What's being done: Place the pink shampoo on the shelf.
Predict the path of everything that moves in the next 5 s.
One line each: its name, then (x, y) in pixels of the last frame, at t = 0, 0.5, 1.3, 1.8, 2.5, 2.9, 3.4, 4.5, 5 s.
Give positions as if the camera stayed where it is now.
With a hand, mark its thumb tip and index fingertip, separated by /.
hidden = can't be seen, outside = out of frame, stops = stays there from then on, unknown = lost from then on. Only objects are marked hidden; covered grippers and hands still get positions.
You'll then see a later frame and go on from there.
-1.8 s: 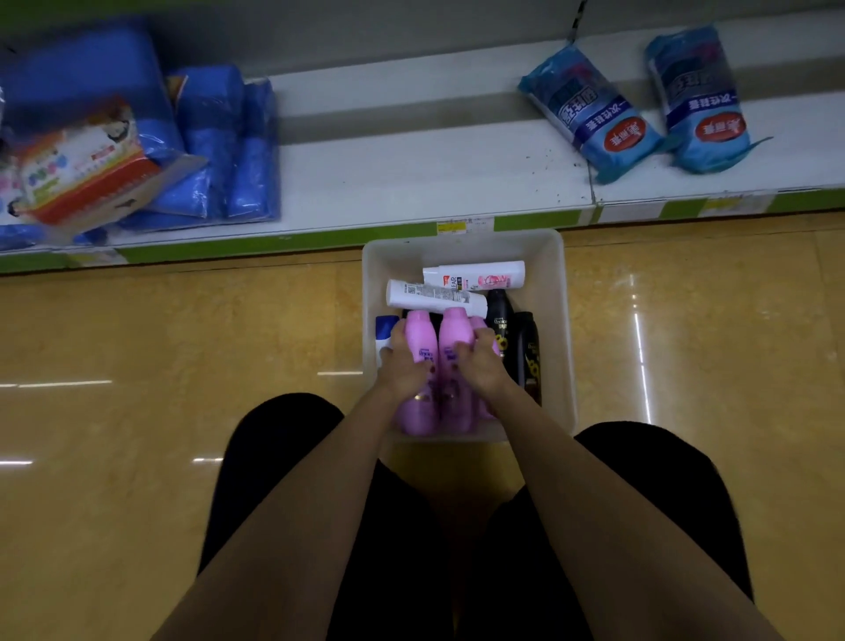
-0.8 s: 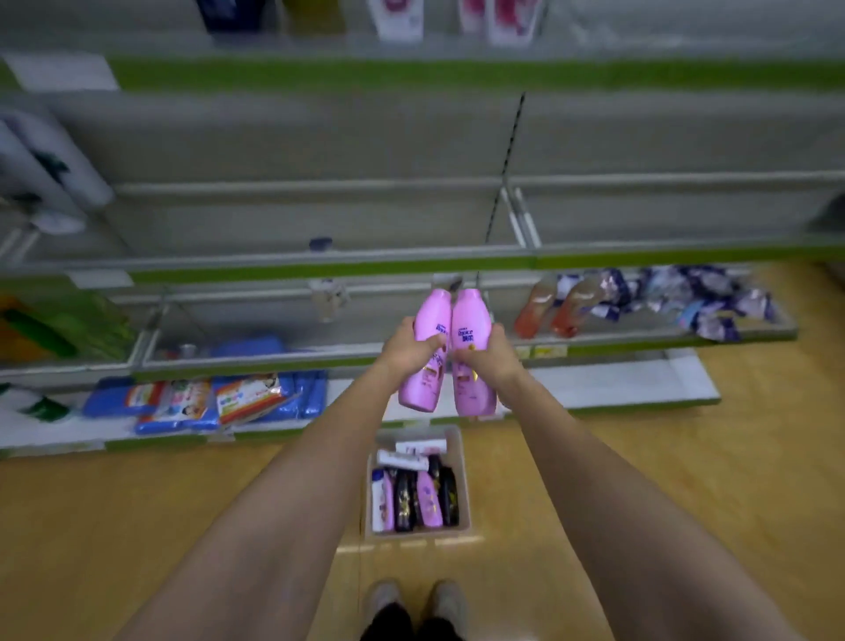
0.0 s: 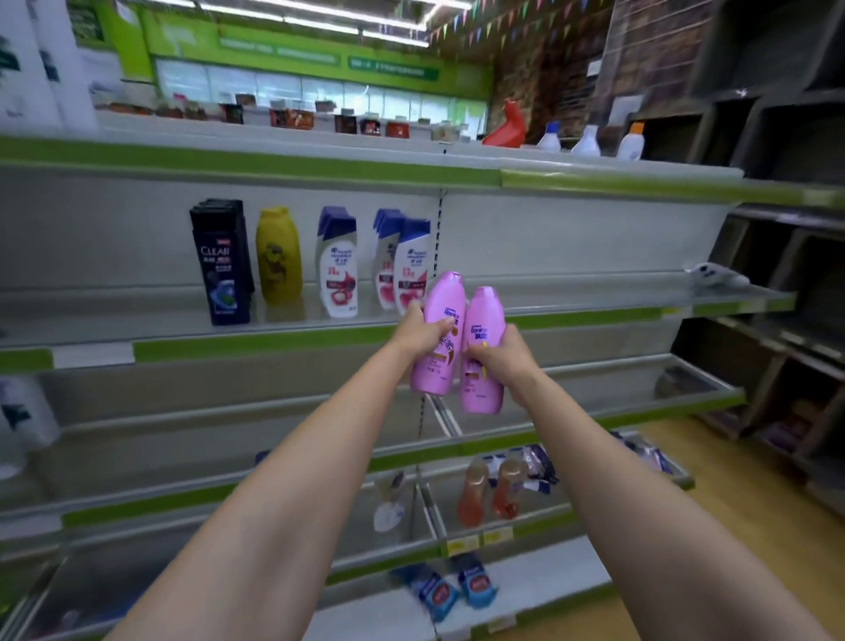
pink shampoo bottle: (438, 333) (474, 265) (454, 249) (464, 244) stops
pink shampoo bottle: (483, 350) (506, 274) (483, 256) stops
left hand: (450, 321)/(434, 315) (481, 258)/(465, 249) (458, 246)/(444, 237) (468, 254)/(463, 239) (466, 276)/(453, 265) (474, 310)/(474, 297) (408, 454)/(401, 437) outside outside
right hand: (460, 355)/(473, 346) (490, 276)/(505, 266) (472, 265)/(478, 250) (472, 265)/(479, 250) (478, 275)/(497, 262) (482, 308)/(491, 295) (433, 454)/(439, 429) outside outside

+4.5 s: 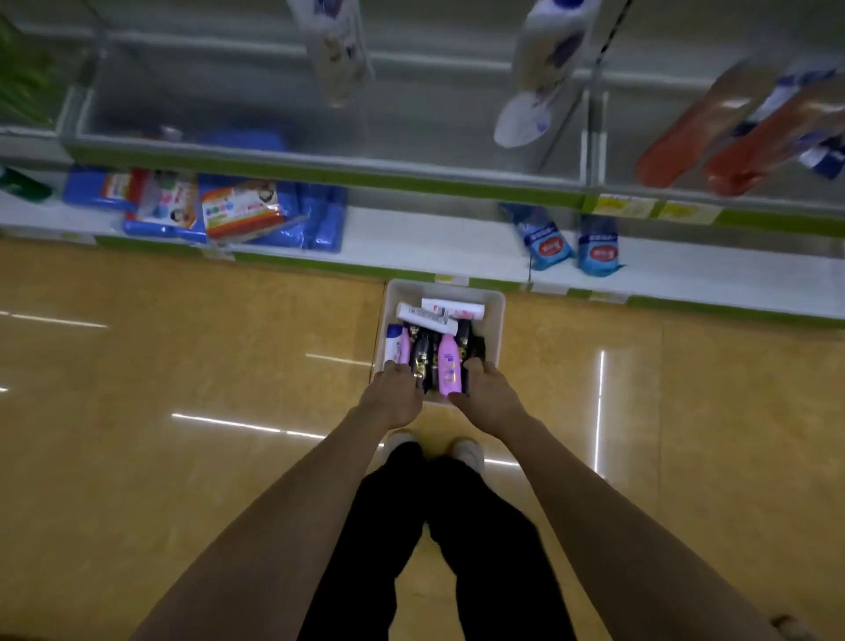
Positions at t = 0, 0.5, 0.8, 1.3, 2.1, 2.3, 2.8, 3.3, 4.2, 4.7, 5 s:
pink shampoo bottle: (404, 348) (404, 348) (405, 361) (405, 361) (425, 363) (431, 364) (453, 366) (470, 300) hidden hidden hidden
pink shampoo bottle: (449, 365) (448, 366) (449, 366) (444, 366) (447, 366) (446, 362) (479, 367) (547, 313) hidden hidden hidden
left hand: (416, 388)/(403, 378) (425, 355)/(410, 341) (431, 353)/(404, 337) (426, 349)/(411, 340) (420, 344)/(413, 323) (429, 368)/(431, 343) (463, 346)/(439, 316) (543, 208)/(463, 250) unknown
right hand: (451, 393)/(467, 366) (446, 354)/(455, 342) (445, 357)/(454, 342) (438, 358)/(455, 356) (442, 358)/(456, 354) (441, 354)/(455, 351) (468, 351)/(480, 350) (507, 271)/(521, 279) unknown

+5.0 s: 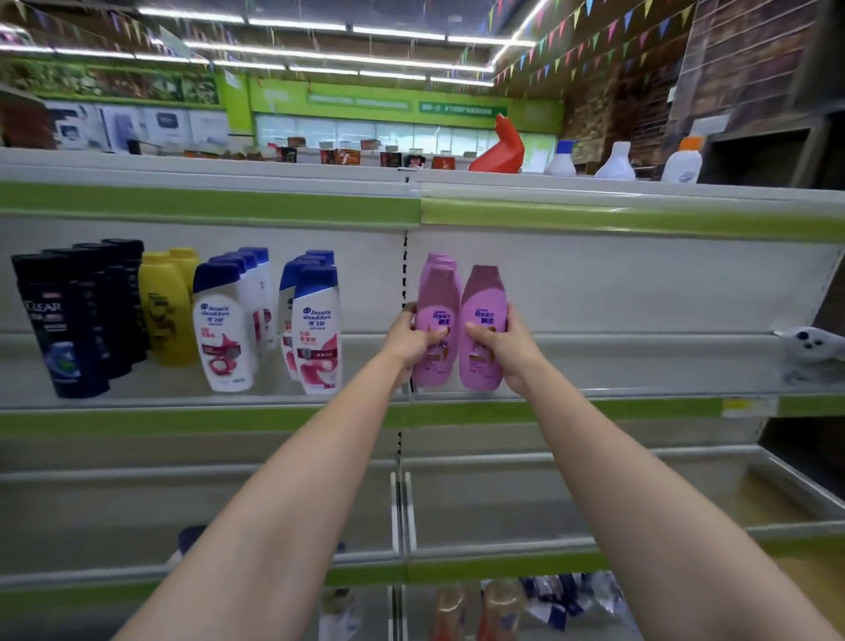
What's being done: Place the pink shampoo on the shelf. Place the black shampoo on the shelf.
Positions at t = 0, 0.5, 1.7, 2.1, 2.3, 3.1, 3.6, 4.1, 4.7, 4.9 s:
pink shampoo bottle: (483, 328) (456, 331) stops
left hand: (449, 333)/(432, 312) (434, 342)/(429, 328) (302, 628)/(296, 602) outside outside outside outside outside outside outside
right hand: (462, 327)/(480, 311) (441, 340)/(463, 321) (282, 640)/(335, 583) outside outside outside outside outside outside outside

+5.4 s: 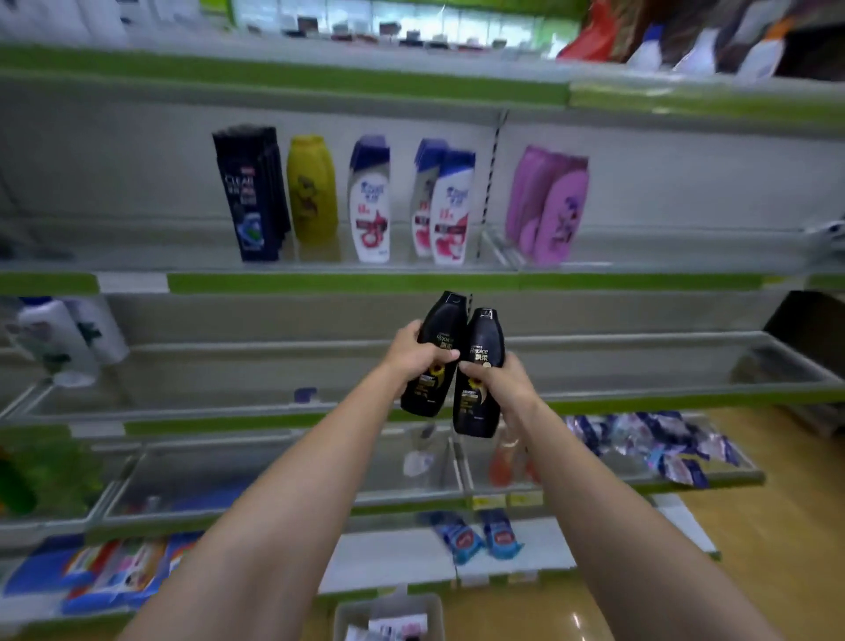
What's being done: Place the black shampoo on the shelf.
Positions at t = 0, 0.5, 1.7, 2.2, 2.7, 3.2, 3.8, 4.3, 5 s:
black shampoo bottle: (434, 354) (568, 246) (590, 189) (594, 193) (597, 186) stops
black shampoo bottle: (479, 373) (617, 250) (617, 201) (615, 204) (622, 199) stops
left hand: (458, 358)/(444, 335) (592, 245)/(565, 229) (584, 209)/(589, 193) (586, 219)/(568, 203) (617, 250)/(612, 232) (496, 372)/(496, 362) (397, 569)/(393, 570) outside outside
right hand: (459, 370)/(469, 358) (598, 243)/(604, 240) (604, 207)/(617, 200) (606, 221)/(623, 205) (625, 262)/(636, 238) (508, 392)/(525, 359) (430, 583)/(440, 553) outside outside

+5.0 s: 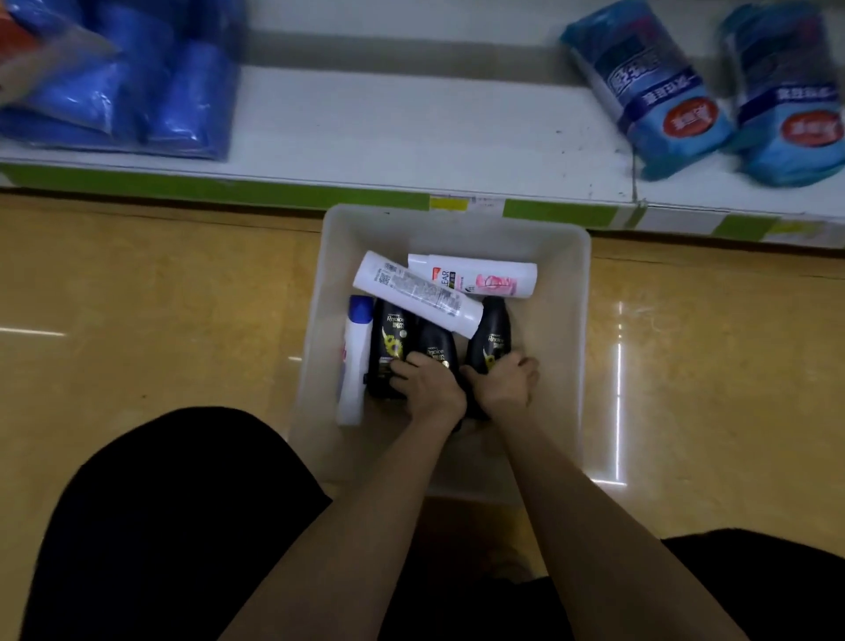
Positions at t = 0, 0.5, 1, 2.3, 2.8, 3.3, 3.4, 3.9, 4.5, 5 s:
black shampoo bottle: (440, 370) (452, 398) hidden hidden hidden hidden hidden hidden hidden hidden
black shampoo bottle: (488, 354) (506, 406) hidden hidden hidden hidden hidden hidden hidden hidden
left hand: (454, 379)/(413, 361) (467, 393)/(409, 365) unknown
right hand: (460, 368)/(509, 358) (472, 402)/(500, 404) unknown

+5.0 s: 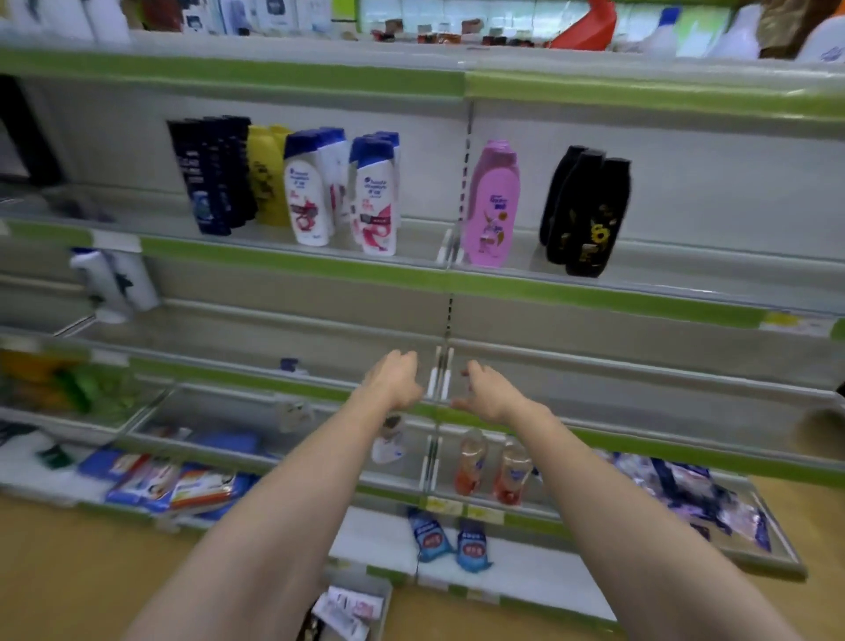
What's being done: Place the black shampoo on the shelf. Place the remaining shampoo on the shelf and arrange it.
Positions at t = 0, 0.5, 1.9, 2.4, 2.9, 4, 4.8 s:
white shampoo bottle with blue cap: (276, 624) (276, 624) (293, 636) (286, 632) (263, 539) (532, 358) (668, 239)
white Clear shampoo bottle: (339, 617) (339, 617) (334, 635) (310, 640) (297, 566) (577, 387) (710, 262)
left hand: (416, 386)/(410, 370) (280, 486)/(281, 466) outside (301, 639)/(293, 633) (271, 557)/(281, 537) (541, 371)/(541, 339) (677, 260)/(665, 237)
right hand: (446, 400)/(467, 368) (302, 497)/(332, 464) outside/(350, 638) (316, 629)/(304, 622) (278, 559)/(290, 549) (556, 373)/(579, 364) (677, 266)/(696, 247)

